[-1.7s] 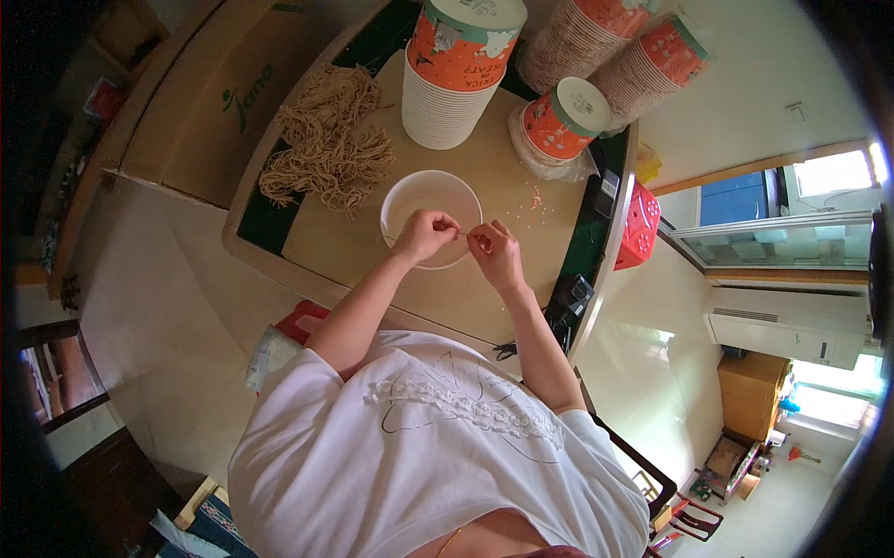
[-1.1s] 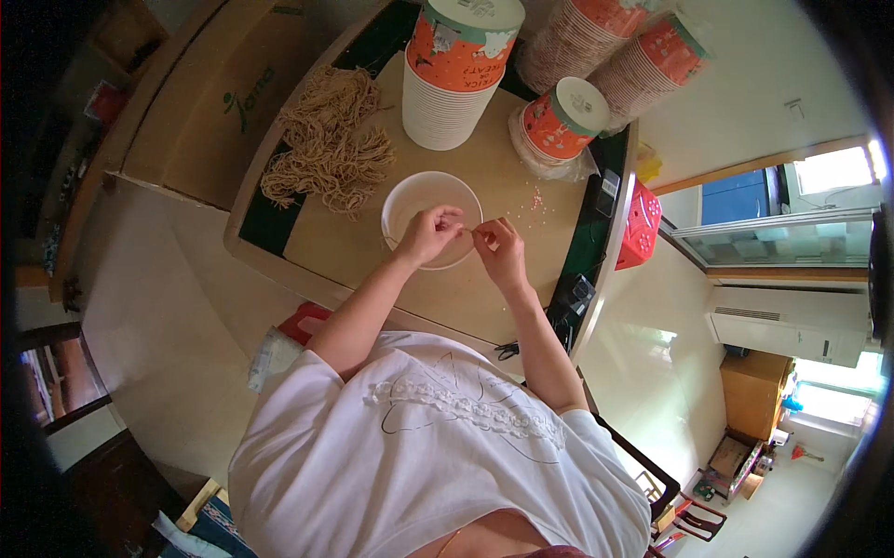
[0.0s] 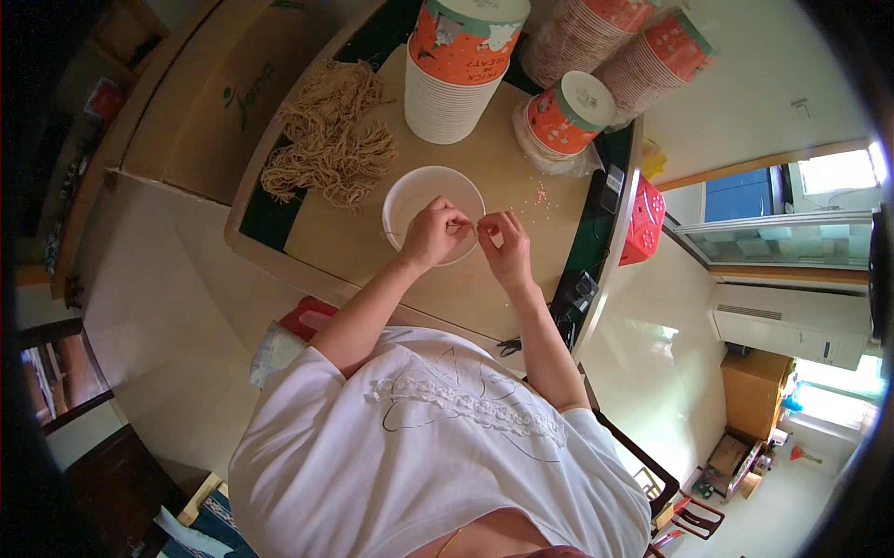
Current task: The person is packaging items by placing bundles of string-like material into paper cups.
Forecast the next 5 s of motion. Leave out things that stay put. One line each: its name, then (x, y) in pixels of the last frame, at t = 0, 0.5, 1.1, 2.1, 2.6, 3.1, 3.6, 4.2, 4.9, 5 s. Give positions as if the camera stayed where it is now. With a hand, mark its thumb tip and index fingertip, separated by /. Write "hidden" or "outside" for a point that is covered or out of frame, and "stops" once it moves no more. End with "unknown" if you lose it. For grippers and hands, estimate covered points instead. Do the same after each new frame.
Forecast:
left hand: (466, 228)/(465, 223) (466, 231)/(464, 226) (465, 233)/(463, 228) (466, 230)/(463, 226) (465, 230)/(461, 226) (465, 230)/(461, 227) (464, 228)/(460, 225) (463, 227)/(460, 225) (443, 212)/(437, 209) (450, 216)/(445, 208)

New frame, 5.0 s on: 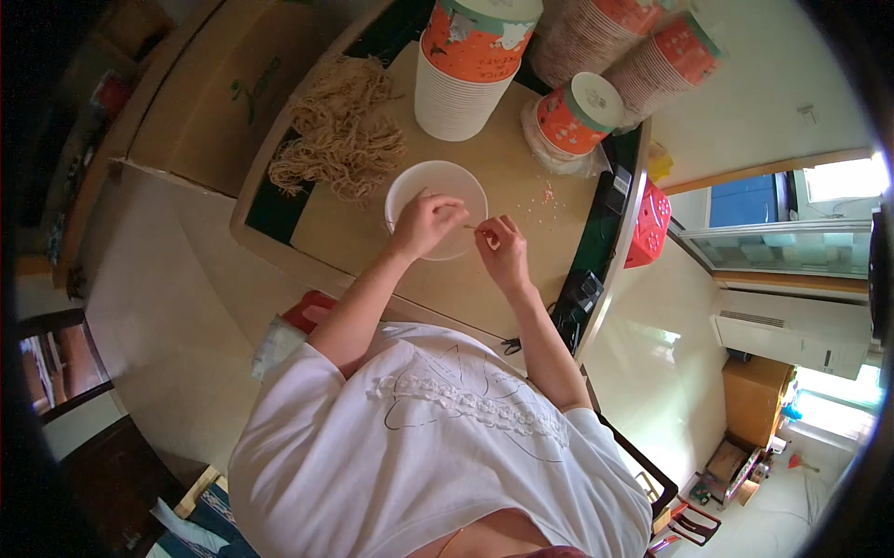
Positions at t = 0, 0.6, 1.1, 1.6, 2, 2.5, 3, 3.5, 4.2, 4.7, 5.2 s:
orange paper cup with white interior: (436, 209) (436, 209) (436, 209) (436, 209) (436, 209) (436, 209) (436, 209) (436, 209) (436, 209) (467, 289) (477, 290)
left hand: (458, 213)/(453, 205) (462, 214)/(460, 198) (472, 216)/(466, 215) (462, 219)/(458, 218) (462, 218)/(460, 208) (463, 236)/(467, 225) (462, 215)/(463, 217) (464, 220)/(464, 215) (461, 233)/(457, 229) (479, 205)/(476, 205) (479, 188)/(476, 202)
right hand: (479, 235)/(482, 233) (481, 236)/(483, 234) (486, 238)/(487, 237) (487, 236)/(488, 235) (490, 235)/(492, 235) (488, 238)/(489, 235) (481, 232)/(479, 229) (483, 234)/(479, 230) (482, 238)/(482, 235) (485, 244)/(493, 217) (489, 260)/(494, 252)

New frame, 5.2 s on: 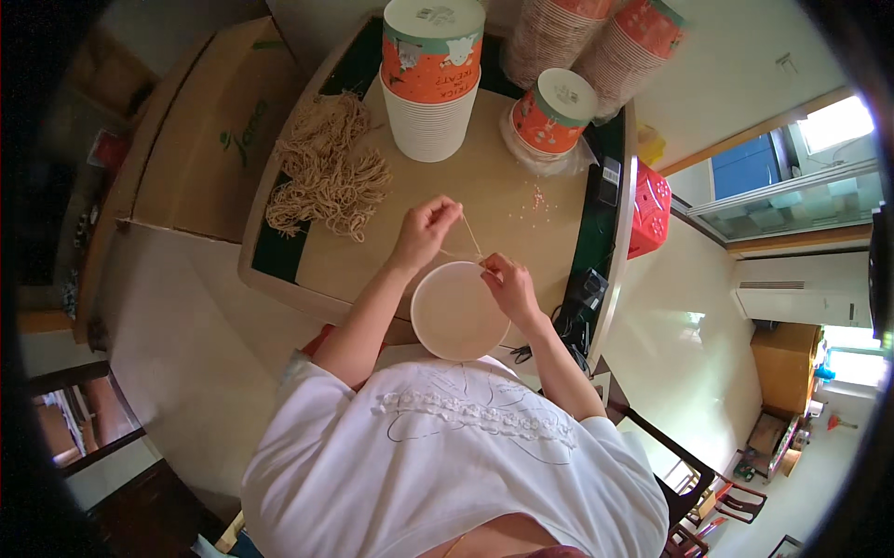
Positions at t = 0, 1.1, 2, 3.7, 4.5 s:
orange paper cup with white interior: (460, 310) (450, 307) (473, 285) (462, 255) (462, 255)
single piece of tan twine: (471, 236) (466, 221) (430, 242) (426, 278) (439, 292)
left hand: (459, 207)/(459, 221) (462, 158)/(460, 169) (405, 234)/(417, 251) (448, 327)/(462, 314) (477, 334)/(481, 323)
right hand: (484, 274)/(488, 266) (469, 266)/(470, 263) (432, 334)/(429, 336) (512, 311)/(516, 305) (490, 338)/(491, 325)

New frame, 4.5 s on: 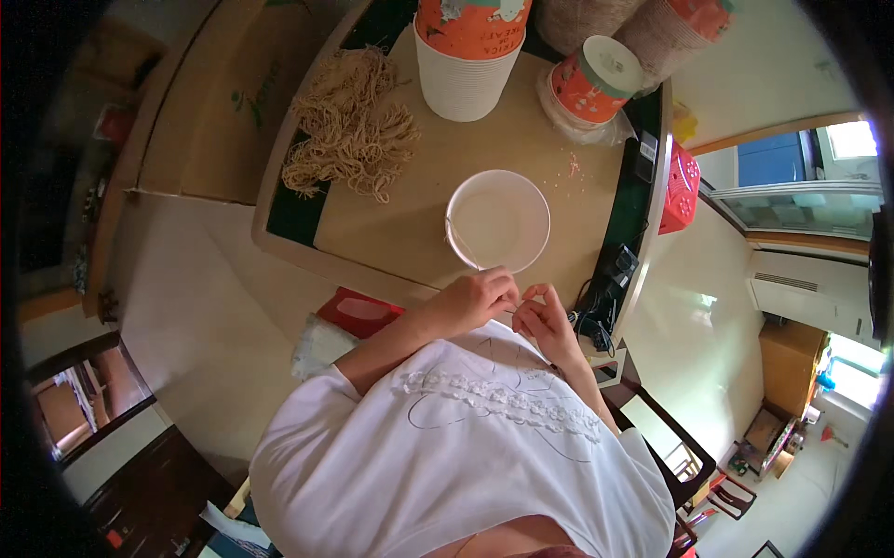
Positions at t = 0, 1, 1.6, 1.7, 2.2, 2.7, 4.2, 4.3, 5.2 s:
orange paper cup with white interior: (497, 222) (491, 202) (514, 203) (517, 206) (524, 203) (530, 189) (551, 179) (550, 179) (525, 196)
single piece of tan twine: (472, 261) (500, 252) (480, 246) (480, 247) (493, 239) (526, 210) (488, 178) (488, 178) (463, 203)
left hand: (511, 308)/(516, 297) (490, 224)/(489, 215) (486, 201)/(491, 183) (481, 197)/(486, 180) (490, 223)/(493, 202) (516, 214)/(516, 197) (543, 211)/(549, 195) (543, 212)/(549, 195) (529, 211)/(533, 210)
right hand: (523, 312)/(525, 299) (514, 263)/(517, 258) (507, 246)/(514, 241) (507, 246)/(514, 241) (508, 251)/(515, 245) (523, 243)/(529, 239) (559, 207)/(563, 206) (560, 207)/(563, 206) (544, 228)/(547, 219)

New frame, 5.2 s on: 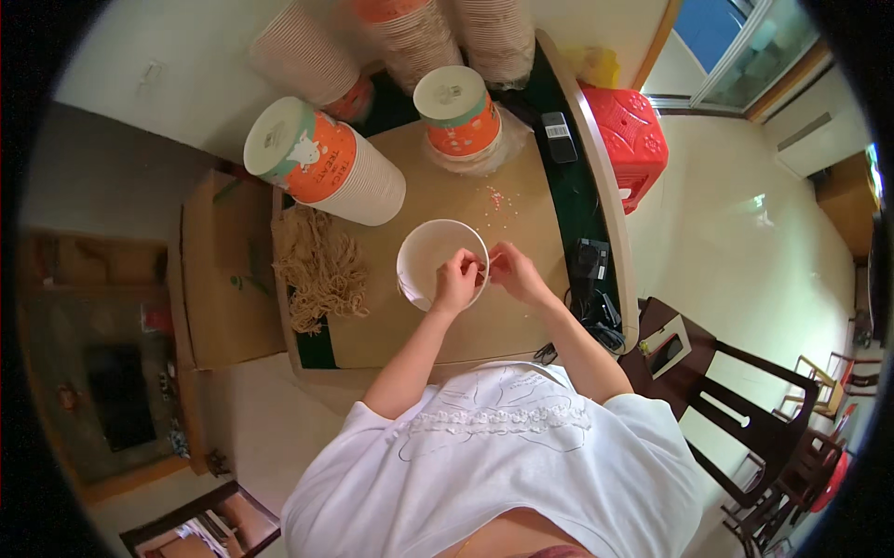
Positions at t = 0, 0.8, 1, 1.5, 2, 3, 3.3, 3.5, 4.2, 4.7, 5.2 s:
orange paper cup with white interior: (441, 262) (426, 283) (423, 287) (409, 280) stops
single piece of tan twine: (411, 290) (482, 262) (482, 263) (480, 265) (475, 274) (481, 265) (482, 266) (477, 268) stops
left hand: (472, 263)/(476, 260) (478, 251)/(477, 251) (482, 253)/(477, 251) (477, 271)/(476, 275) (469, 287)/(471, 289) (479, 274)/(475, 272) (476, 270)/(474, 269) (474, 266)/(473, 266) (469, 263)/(465, 262) stops
right hand: (491, 271)/(490, 261) (491, 264)/(490, 257) (492, 265)/(489, 260) (488, 268)/(492, 263) (482, 266)/(484, 265) (487, 265)/(484, 262) (485, 270)/(483, 265) (480, 271)/(479, 266) (478, 278)/(476, 273) stops

